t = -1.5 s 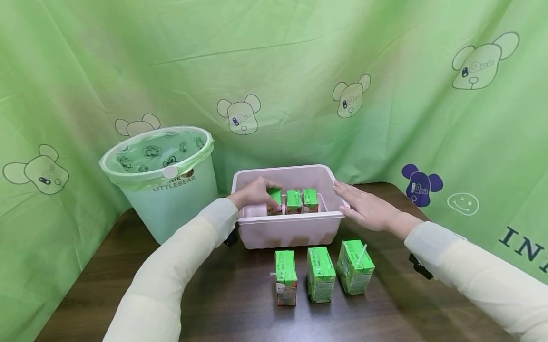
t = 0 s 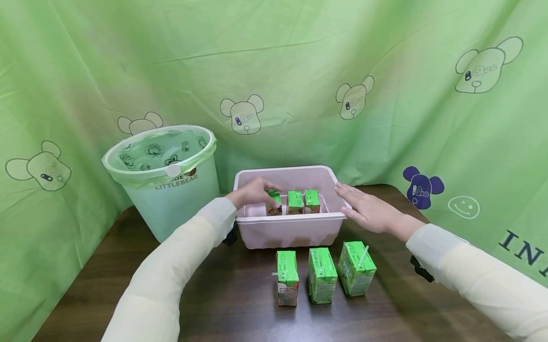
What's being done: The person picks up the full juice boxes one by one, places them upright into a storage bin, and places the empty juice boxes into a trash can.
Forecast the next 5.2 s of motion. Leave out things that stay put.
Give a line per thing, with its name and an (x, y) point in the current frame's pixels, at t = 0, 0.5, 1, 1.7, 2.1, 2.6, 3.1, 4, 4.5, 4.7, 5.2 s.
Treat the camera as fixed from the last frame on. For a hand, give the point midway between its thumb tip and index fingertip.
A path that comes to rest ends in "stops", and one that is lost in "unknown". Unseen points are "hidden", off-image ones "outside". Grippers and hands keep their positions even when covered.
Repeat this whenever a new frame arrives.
left hand: (295, 199) (297, 198) (292, 193) (281, 187) (264, 182) (220, 167) (172, 166) (157, 167) stops
right hand: (353, 198) (352, 198) (353, 196) (367, 200) (374, 206) (378, 214) (378, 234) (374, 250) (370, 251) (370, 252) (368, 255)

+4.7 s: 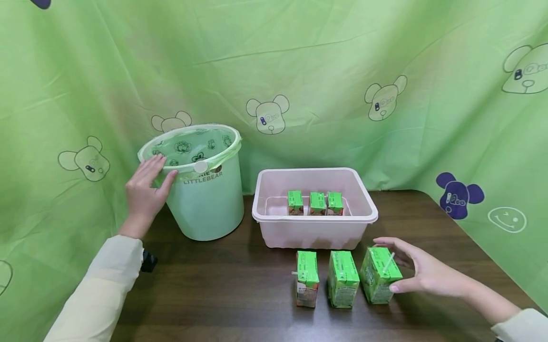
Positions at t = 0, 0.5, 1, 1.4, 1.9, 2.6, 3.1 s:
green juice box with straw: (380, 275) (380, 275) (383, 272) (389, 262) (387, 241) (342, 194) (296, 168)
right hand: (396, 261) (394, 264) (398, 262) (404, 253) (404, 231) (357, 185) (313, 159)

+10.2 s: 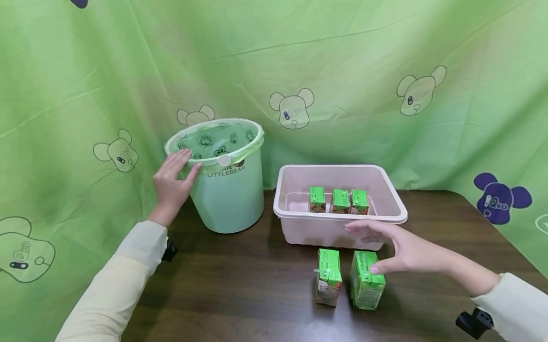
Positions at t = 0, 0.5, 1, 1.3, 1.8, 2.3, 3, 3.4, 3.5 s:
green juice box with straw: (366, 280) (366, 280) (367, 281) (367, 281) (370, 273) (372, 250) (349, 197) (318, 165) (311, 156)
right hand: (373, 246) (380, 267) (379, 271) (378, 271) (380, 262) (384, 242) (363, 188) (334, 154) (327, 146)

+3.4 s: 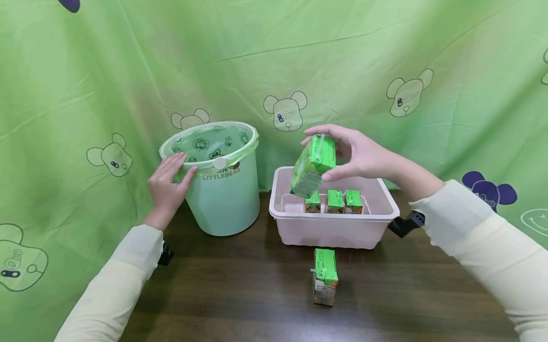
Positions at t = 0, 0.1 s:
green juice box with straw: (313, 166) (305, 158)
right hand: (328, 155) (321, 147)

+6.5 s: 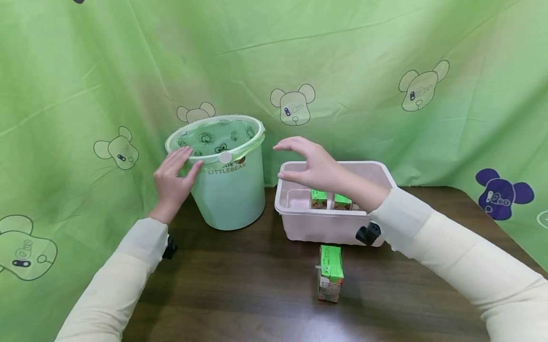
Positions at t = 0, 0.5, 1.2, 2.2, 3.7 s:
small green and orange juice box with straw: (330, 274) (330, 274) (330, 274) (330, 275) (320, 262)
right hand: (291, 162) (309, 187) (329, 235) (336, 270) (329, 253)

